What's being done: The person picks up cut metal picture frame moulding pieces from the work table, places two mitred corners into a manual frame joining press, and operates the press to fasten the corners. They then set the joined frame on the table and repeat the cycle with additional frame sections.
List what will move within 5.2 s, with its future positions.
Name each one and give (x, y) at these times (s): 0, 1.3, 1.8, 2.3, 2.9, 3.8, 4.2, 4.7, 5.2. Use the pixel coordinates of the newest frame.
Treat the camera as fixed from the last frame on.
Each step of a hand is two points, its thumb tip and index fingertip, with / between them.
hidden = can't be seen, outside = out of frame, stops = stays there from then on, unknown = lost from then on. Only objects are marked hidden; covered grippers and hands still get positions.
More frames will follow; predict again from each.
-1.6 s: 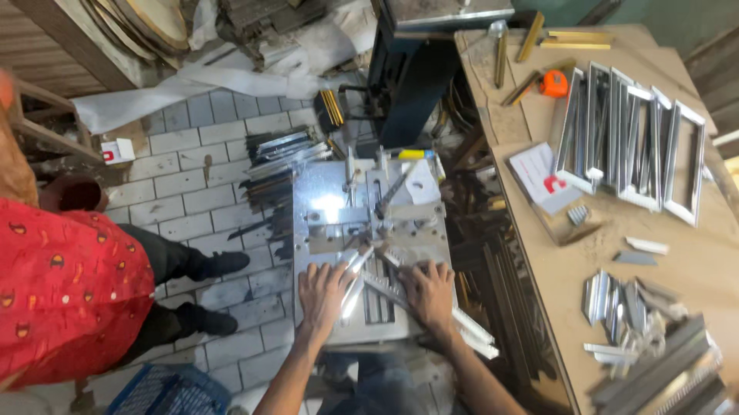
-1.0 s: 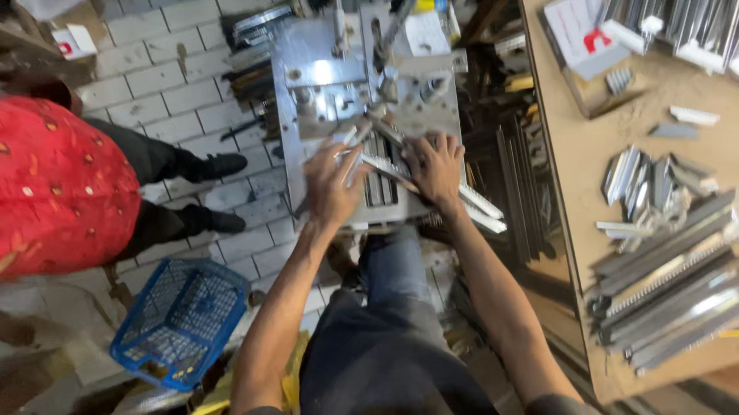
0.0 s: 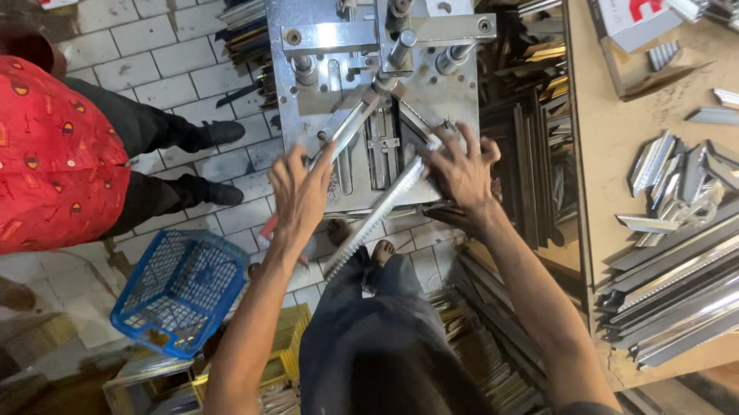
silver rectangular picture frame: (352, 179) (340, 186) (343, 192) (299, 256) (346, 189) (346, 189) (350, 193) (620, 79) (722, 25)
left hand: (331, 175)/(334, 151) (358, 139)/(353, 121) (277, 251)/(272, 242) (270, 140)/(267, 98) (351, 166)/(348, 146) (356, 145)/(350, 135) (314, 199)/(287, 168) (357, 164)/(332, 149) (373, 179)/(364, 165)
right hand: (426, 166)/(417, 147) (419, 151)/(425, 130) (408, 171)/(420, 138) (429, 159)/(433, 126) (409, 163)/(419, 138) (413, 154)/(424, 137) (415, 188)/(411, 166) (587, 180)/(627, 160) (710, 104)/outside

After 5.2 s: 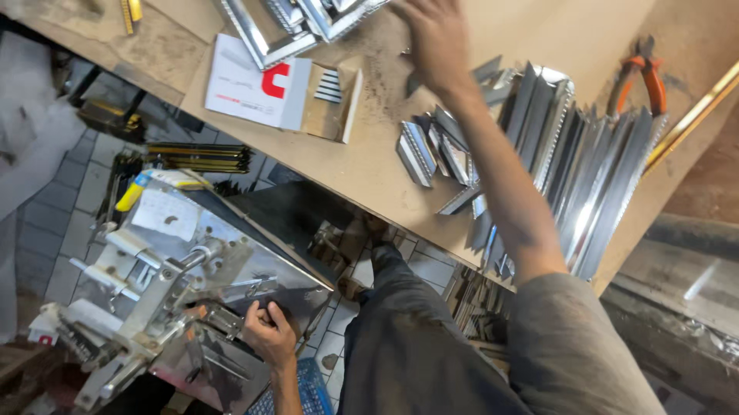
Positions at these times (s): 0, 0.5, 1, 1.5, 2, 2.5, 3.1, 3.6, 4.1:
short silver moulding piece: (266, 315) (299, 302) (324, 293) (318, 306) (197, 350) (194, 332) (199, 330) (199, 326) (203, 320)
long silver moulding strip: hidden hidden hidden (544, 128) (309, 269) (258, 310) (264, 306) (261, 303) (276, 315)
left hand: (273, 305)/(256, 305) (305, 282)/(280, 287) (328, 286)/(314, 272) (333, 295)/(314, 287) (230, 341)/(223, 339) (221, 319)/(203, 324) (228, 319)/(217, 328) (229, 316)/(218, 324) (212, 328)/(203, 332)
right hand: (399, 45)/outside (404, 152)/(401, 146) (515, 167)/(554, 139) (537, 139)/(556, 124) (352, 250)/(338, 246) (265, 283)/(249, 278) (258, 283)/(253, 275) (256, 283)/(251, 276) (264, 298)/(252, 281)

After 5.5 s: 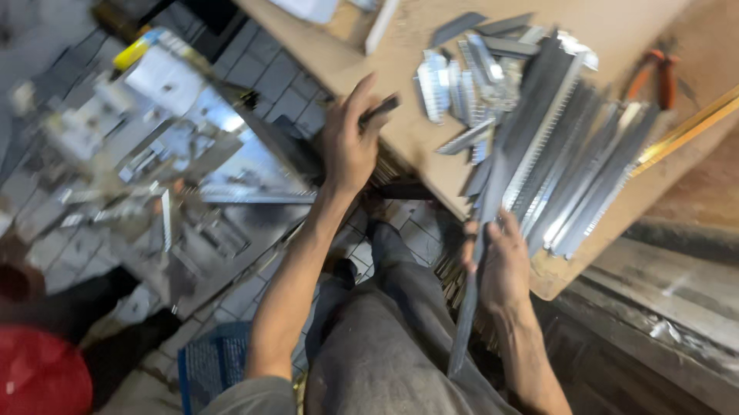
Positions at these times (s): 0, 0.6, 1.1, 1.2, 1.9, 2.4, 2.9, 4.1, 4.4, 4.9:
short silver moulding piece: (166, 219) (166, 219) (208, 230) (203, 225) (190, 227) (190, 227) (190, 227) (174, 350) (165, 350) (166, 350)
long silver moulding strip: (248, 196) (255, 193) (269, 233) (263, 232) (227, 239) (227, 239) (227, 239) (155, 267) stops
short silver moulding piece: (376, 112) (138, 296) (179, 210) (177, 203) (188, 203) (186, 205) (182, 199) (223, 173) stops
long silver moulding strip: (477, 271) (282, 176) (303, 211) (294, 207) (274, 181) (279, 182) (279, 174) (247, 258) (242, 262) (241, 247)
left hand: (385, 118)/(372, 86) (149, 299)/(127, 307) (199, 222)/(191, 216) (199, 215)/(190, 214) (199, 214)/(182, 214) (195, 217)/(186, 221) (191, 213)/(179, 207) (201, 240)/(185, 223) (202, 220)/(184, 210) (205, 216)/(187, 206)
right hand: (495, 225)/(489, 201) (255, 196)/(225, 186) (288, 227)/(255, 220) (283, 228)/(257, 219) (242, 186)/(227, 175) (238, 184)/(240, 177) (234, 179)/(234, 168) (257, 189)/(236, 183) (250, 194)/(224, 178) (249, 190)/(226, 168)

